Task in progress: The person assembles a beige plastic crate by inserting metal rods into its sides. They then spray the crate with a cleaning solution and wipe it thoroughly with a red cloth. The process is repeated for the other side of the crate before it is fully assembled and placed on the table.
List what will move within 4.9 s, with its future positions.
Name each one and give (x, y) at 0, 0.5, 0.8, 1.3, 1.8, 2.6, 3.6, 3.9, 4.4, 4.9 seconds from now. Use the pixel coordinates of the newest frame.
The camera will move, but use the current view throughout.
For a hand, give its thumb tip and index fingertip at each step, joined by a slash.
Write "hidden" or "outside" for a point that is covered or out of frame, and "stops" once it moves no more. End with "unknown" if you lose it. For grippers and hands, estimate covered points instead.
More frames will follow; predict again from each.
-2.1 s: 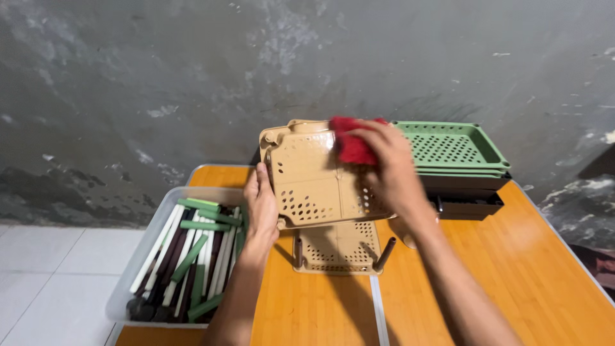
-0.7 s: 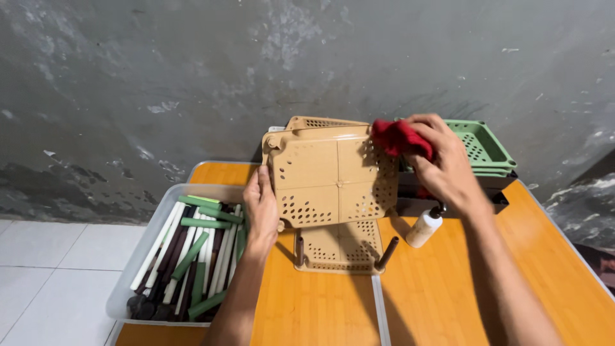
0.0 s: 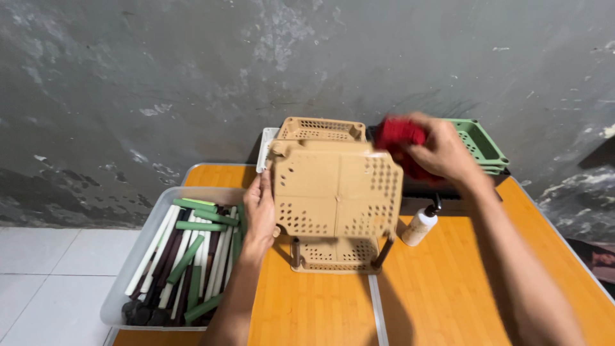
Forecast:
beige perforated plastic tray: (335, 190) (325, 176) (310, 166) (338, 167) (333, 166) (347, 178) (351, 179) (341, 173) (337, 172) (336, 179)
red cloth: (402, 142) (405, 159) (408, 196) (353, 170) (351, 186) (328, 155) (311, 190) (299, 184) (301, 182) (311, 155)
left hand: (264, 173)/(279, 169) (250, 174)/(269, 168) (238, 168)/(257, 162) (271, 164)/(288, 161) (264, 162)/(280, 157) (269, 166)/(301, 157) (272, 169)/(288, 169) (253, 168)/(266, 165) (258, 158)/(252, 162) (318, 164)/(314, 133)
right hand: (404, 147)/(396, 127) (398, 147)/(396, 138) (403, 185)/(401, 173) (348, 183)/(344, 143) (350, 200)/(335, 177) (335, 161)/(322, 125) (450, 149)/(447, 134) (417, 173)/(392, 174) (406, 178)/(384, 176) (407, 180)/(385, 174)

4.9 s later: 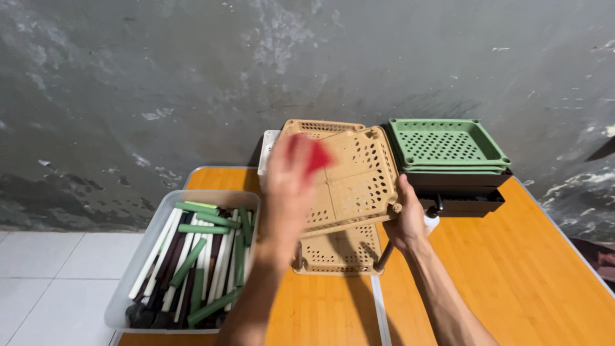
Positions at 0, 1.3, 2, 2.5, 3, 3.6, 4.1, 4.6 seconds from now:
beige perforated plastic tray: (334, 179) (332, 177) (333, 157) (333, 134) (342, 155) (356, 157) (332, 165) (342, 169)
red cloth: (307, 156) (369, 152) (377, 177) (369, 180) (327, 196) (321, 202) (367, 182) (292, 141)
left hand: (315, 165)/(310, 134) (369, 169)/(378, 153) (366, 202)/(383, 179) (374, 204)/(379, 187) (340, 219)/(341, 199) (320, 205)/(321, 194) (371, 205)/(390, 177) (303, 150)/(306, 131)
right hand: (404, 178)/(383, 174) (426, 166)/(379, 167) (408, 154)/(375, 152) (407, 150)/(374, 146) (413, 164)/(390, 158) (429, 165)/(404, 157) (409, 171)/(382, 169) (421, 172)/(392, 167)

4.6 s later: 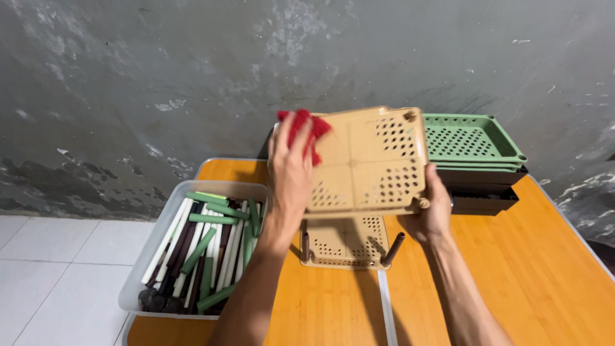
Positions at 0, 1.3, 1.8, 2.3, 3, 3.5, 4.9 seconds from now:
beige perforated plastic tray: (354, 161) (334, 170) (349, 173) (361, 164) (372, 154) (342, 156) (337, 169)
red cloth: (305, 132) (406, 158) (301, 127) (272, 144) (295, 173) (347, 174) (405, 185)
left hand: (315, 141)/(319, 121) (398, 168)/(416, 154) (304, 135)/(305, 117) (272, 146)/(272, 137) (296, 177)/(297, 171) (357, 203)/(368, 174) (411, 202)/(418, 188)
right hand: (434, 166)/(405, 161) (411, 175)/(394, 167) (424, 168)/(396, 166) (436, 169)/(410, 166) (447, 169)/(421, 162) (415, 167)/(388, 160) (455, 163)/(396, 173)

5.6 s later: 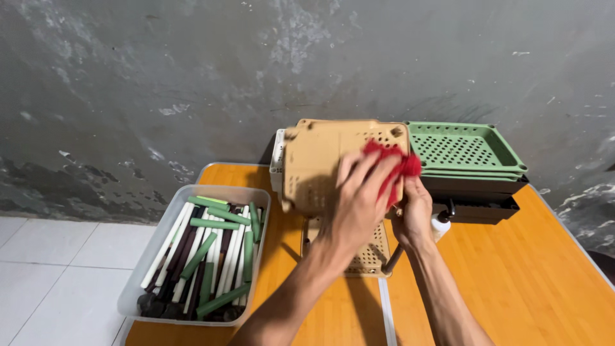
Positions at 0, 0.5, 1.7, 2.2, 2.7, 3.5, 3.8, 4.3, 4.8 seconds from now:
beige perforated plastic tray: (343, 167) (352, 173) (354, 171) (337, 186) (340, 188) (336, 188) (336, 188) (337, 178) (341, 176)
red cloth: (390, 167) (344, 137) (307, 164) (362, 176) (348, 176) (347, 172) (427, 156) (463, 223) (452, 236)
left hand: (392, 181)/(395, 158) (338, 161)/(355, 135) (302, 161)/(305, 155) (373, 189)/(355, 147) (274, 176)/(287, 173) (279, 177)/(291, 170) (279, 178)/(291, 176) (286, 171)/(298, 169) (288, 168)/(301, 167)
right hand: (408, 171)/(396, 161) (422, 175)/(406, 161) (419, 178)/(408, 166) (401, 184)/(388, 175) (403, 189)/(389, 177) (348, 196)/(357, 155) (429, 177)/(444, 147) (463, 236)/(476, 218) (450, 245)/(472, 226)

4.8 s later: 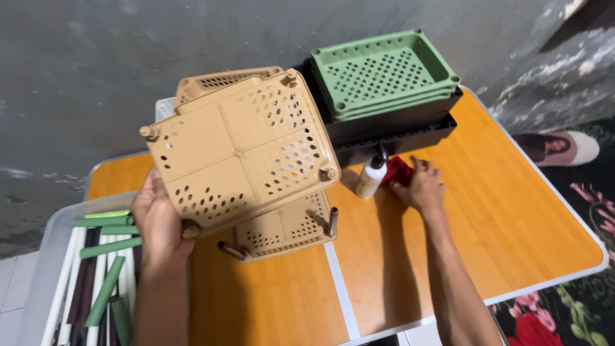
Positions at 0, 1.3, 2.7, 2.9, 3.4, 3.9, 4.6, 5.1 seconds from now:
beige perforated plastic tray: (239, 154) (232, 183) (264, 196) (281, 187) (296, 190) (293, 190) (292, 197) (299, 201)
red cloth: (396, 172) hidden (415, 188) stops
beige tray with brown rods: (285, 228) (285, 228) (285, 228) (285, 228) (282, 217) (283, 215) (279, 218) (277, 215)
left hand: (155, 170)/(177, 160) (143, 179)/(165, 159) (247, 173)/(255, 134) (242, 171)/(258, 140) (245, 208)/(237, 217) (259, 218)/(239, 219) (259, 217)/(251, 226) (255, 211)/(242, 214)
right hand: (395, 184)/(414, 156) (256, 283)/(220, 124) (294, 258)/(256, 122) (315, 231)/(281, 115) (322, 210)/(309, 123) (320, 211)/(302, 137) (320, 217)/(299, 146) (327, 221)/(310, 141)

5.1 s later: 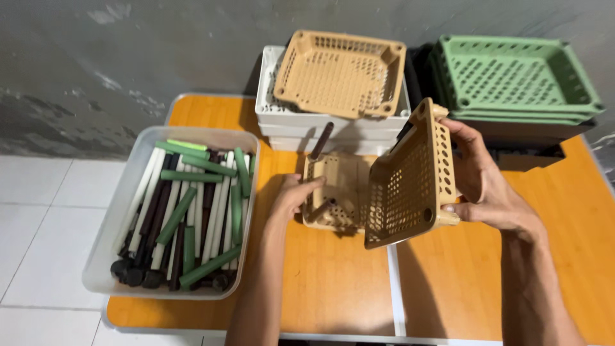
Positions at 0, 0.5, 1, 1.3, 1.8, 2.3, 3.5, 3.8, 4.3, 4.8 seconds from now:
beige perforated plastic tray: (411, 180) (481, 190) (492, 200) (467, 200) (462, 212) (434, 207) (382, 169) (380, 173) (383, 175) (377, 168)
beige tray with brown rods: (341, 190) (358, 201) (317, 210) (291, 207) (290, 208) (293, 201) (286, 182) (289, 182) (287, 183) (289, 177)
left hand: (321, 180)/(303, 179) (338, 180)/(336, 174) (295, 178)/(297, 176) (284, 166)/(275, 157) (302, 171)/(281, 158) (313, 164)/(261, 128) (384, 226)/(377, 201) (395, 240)/(376, 208) (393, 225)/(372, 213) (387, 229)/(366, 210)
right hand: (443, 209)/(442, 122) (535, 233)/(527, 100) (554, 245)/(545, 104) (521, 237)/(510, 113) (510, 243)/(494, 133) (472, 243)/(454, 143) (403, 207)/(395, 131) (402, 212)/(393, 133) (398, 212)/(400, 137) (396, 228)/(388, 198)

